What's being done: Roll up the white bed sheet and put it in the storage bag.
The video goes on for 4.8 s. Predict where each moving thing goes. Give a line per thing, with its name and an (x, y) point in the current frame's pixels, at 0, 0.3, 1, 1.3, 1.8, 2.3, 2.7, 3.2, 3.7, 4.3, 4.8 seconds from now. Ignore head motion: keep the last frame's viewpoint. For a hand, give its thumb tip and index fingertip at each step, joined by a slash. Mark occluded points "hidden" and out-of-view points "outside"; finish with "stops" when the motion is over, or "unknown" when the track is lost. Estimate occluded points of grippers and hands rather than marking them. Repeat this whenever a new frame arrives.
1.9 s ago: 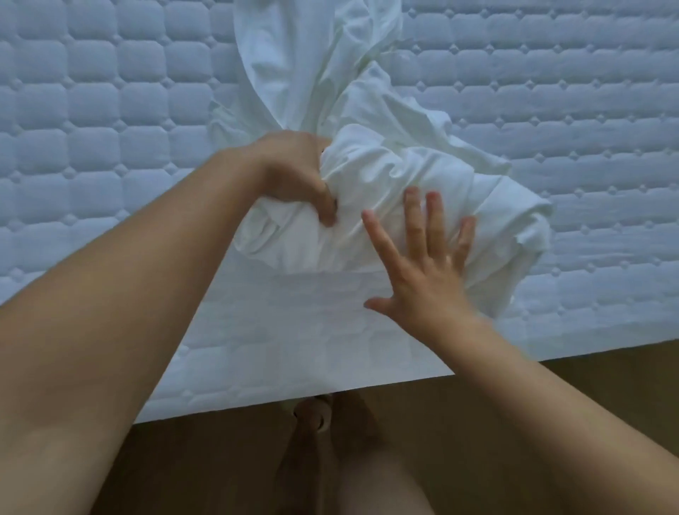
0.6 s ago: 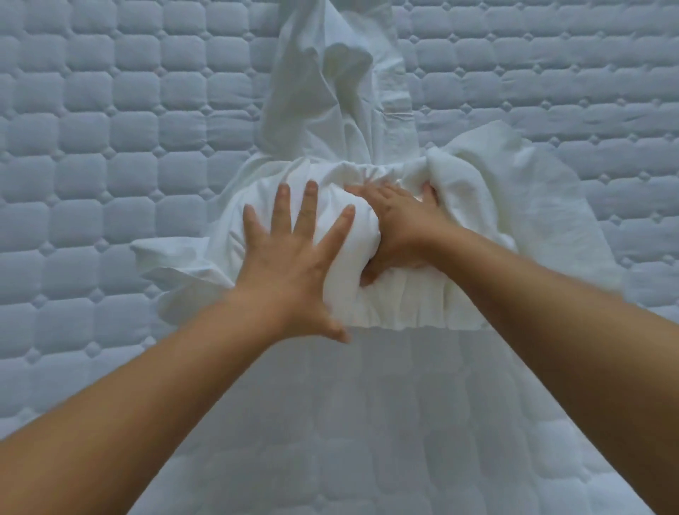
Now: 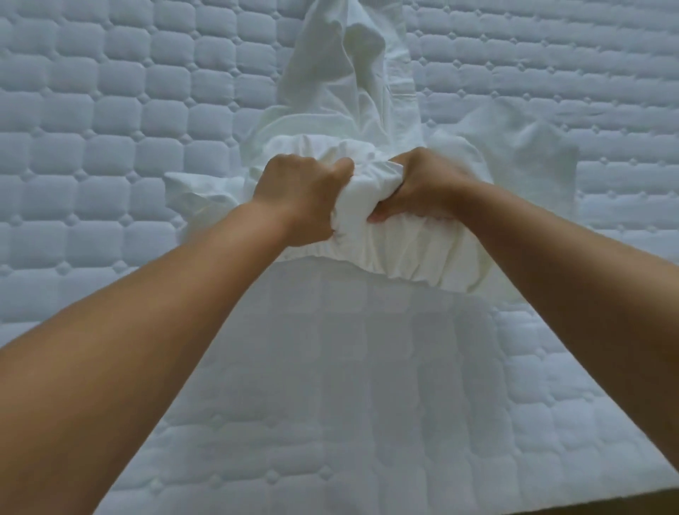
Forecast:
white bed sheet: (366, 202) (333, 337) (291, 388) (315, 305) (342, 243) (359, 192) (360, 184) (362, 180) (421, 192) (406, 214) (348, 256)
left hand: (335, 218)/(334, 174) (300, 384)/(309, 316) (268, 345)/(265, 303) (335, 382)/(307, 290) (370, 196)/(347, 144) (356, 154)/(334, 141) (360, 113)/(342, 103) (333, 129)/(259, 113) (437, 156)/(357, 142) (383, 185)/(339, 175) (288, 244)/(271, 253)
right hand: (368, 221)/(375, 196) (345, 364)/(355, 333) (277, 485)/(277, 354) (308, 317)/(359, 232) (339, 297)/(362, 193) (367, 168)/(418, 107) (345, 180)/(375, 145) (355, 167)/(378, 144) (442, 211)/(465, 165) (465, 202)/(473, 202) (410, 224)/(411, 215)

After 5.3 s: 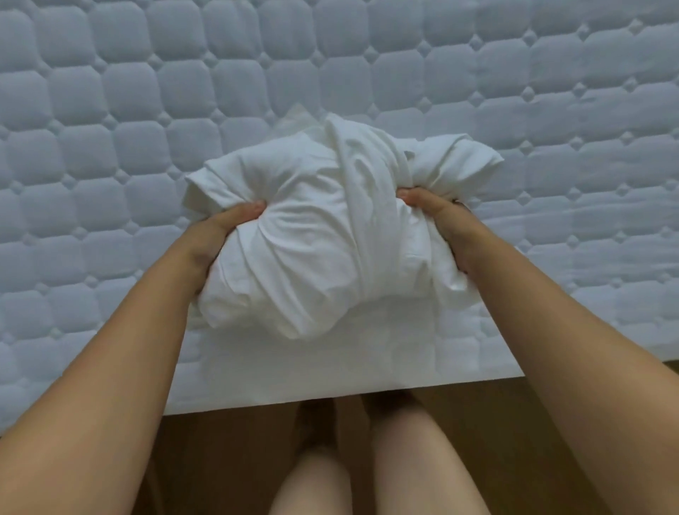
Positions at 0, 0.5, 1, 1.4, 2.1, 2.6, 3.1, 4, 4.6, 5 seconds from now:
white bed sheet: (334, 223) (328, 226) (328, 238) outside outside outside outside outside outside outside
left hand: (270, 204)/(266, 214) (269, 231)/(262, 219) (264, 234)/(260, 217) (470, 484)/(448, 403) outside outside outside outside outside outside
right hand: (396, 196)/(398, 198) (391, 219)/(397, 215) (399, 225)/(405, 218) outside/(645, 500) outside outside outside outside outside outside

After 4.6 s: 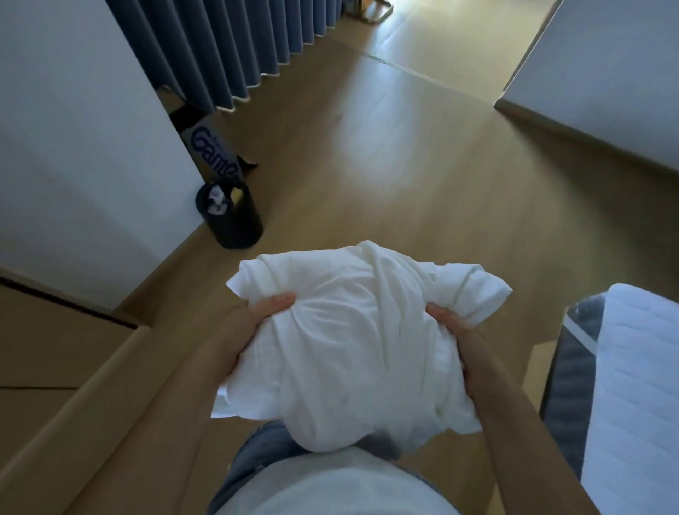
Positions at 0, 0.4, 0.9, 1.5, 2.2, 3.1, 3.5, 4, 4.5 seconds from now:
white bed sheet: (355, 340) (391, 221) (420, 123) (449, 45) outside outside outside outside outside
left hand: (297, 290)/(291, 292) (379, 96)/(369, 115) outside/(414, 11) outside outside outside outside outside outside
right hand: (427, 307)/(418, 302) (465, 130)/(456, 137) (485, 2)/(475, 23) outside outside outside outside outside outside

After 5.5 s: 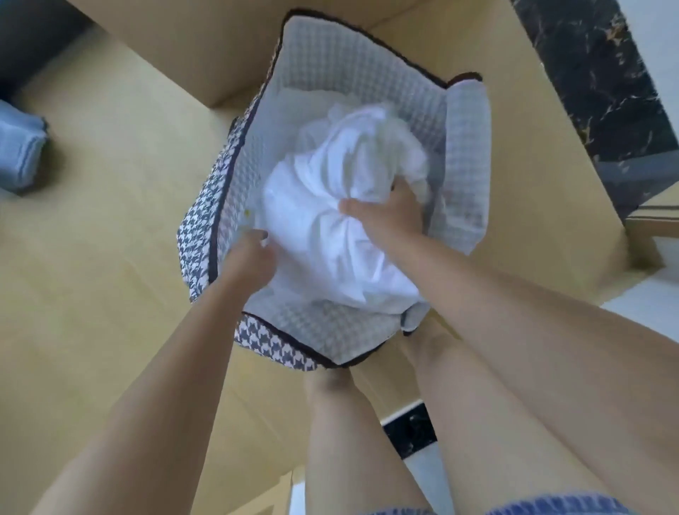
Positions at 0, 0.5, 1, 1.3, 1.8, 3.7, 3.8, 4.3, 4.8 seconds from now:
white bed sheet: (339, 212) (301, 214) (302, 217) (289, 202) stops
houndstooth storage bag: (329, 202) (329, 202) (308, 208) (330, 205) (343, 209) (295, 211) (298, 214) (298, 219) (283, 209)
left hand: (269, 240)/(262, 237) (177, 292)/(130, 244) (137, 271)/(149, 237) (206, 256)/(203, 228) (259, 285)/(268, 282) (269, 133)/(273, 132) (272, 157)/(280, 160) (177, 169)/(167, 187) (147, 176)/(154, 160)
right hand: (338, 196)/(371, 182) (232, 243)/(252, 221) (237, 290)/(229, 272) (309, 266)/(324, 251) (354, 273)/(357, 270) (325, 204)/(307, 218) (334, 213)/(315, 230) (343, 299)/(328, 346) (289, 291)/(295, 304)

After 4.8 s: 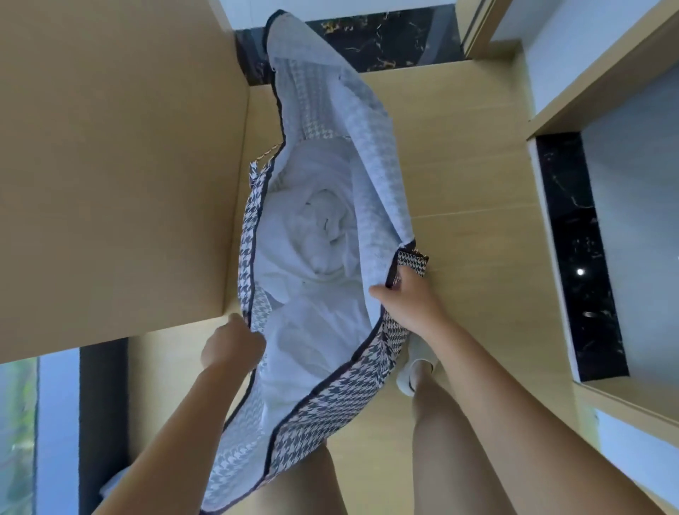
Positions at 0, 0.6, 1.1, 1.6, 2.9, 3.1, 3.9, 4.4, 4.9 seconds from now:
houndstooth storage bag: (318, 281) (346, 253) (359, 266) (336, 286) (312, 320) (327, 295) (327, 285) (331, 291) (330, 274)
left hand: (247, 339)/(240, 332) (302, 256)/(284, 237) (392, 224)/(344, 186) (358, 255)/(355, 242) (350, 414)/(291, 399) (395, 345)/(327, 339) (412, 327)/(375, 291) (394, 307)/(368, 285) (370, 267)/(380, 273)
right hand: (371, 287)/(383, 290) (397, 209)/(402, 210) (420, 292)/(418, 302) (434, 235)/(427, 230) (404, 312)/(394, 306) (444, 252)/(443, 254) (408, 288)/(420, 294) (396, 277)/(396, 270) (376, 222)/(377, 229)

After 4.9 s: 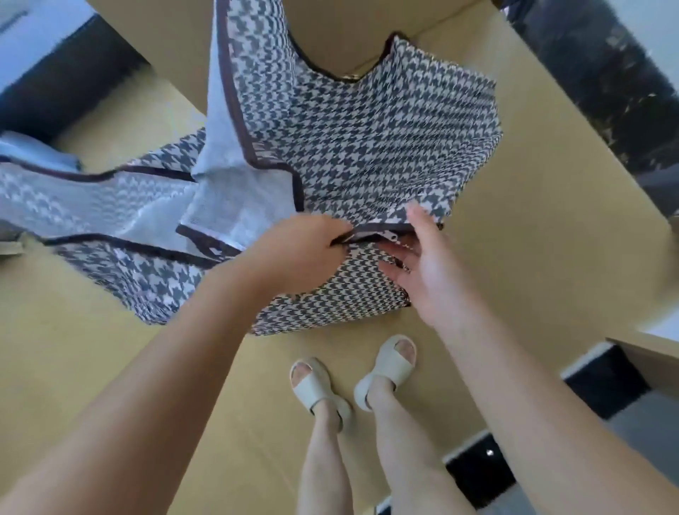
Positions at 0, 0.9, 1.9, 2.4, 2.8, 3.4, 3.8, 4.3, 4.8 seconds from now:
houndstooth storage bag: (297, 186) (285, 186) (277, 209) (164, 242) (112, 239) (36, 247) (31, 240) (88, 237) (110, 254)
left hand: (339, 234)/(339, 249) (380, 209)/(401, 226) (207, 304)/(191, 338) (31, 281)/outside outside outside outside/(8, 301) outside (2, 288)/(3, 306)
right hand: (402, 204)/(394, 212) (403, 197)/(397, 208) (245, 282)/(237, 327) (183, 314)/(159, 349) (87, 308)/(51, 326) outside outside outside outside/(0, 209)

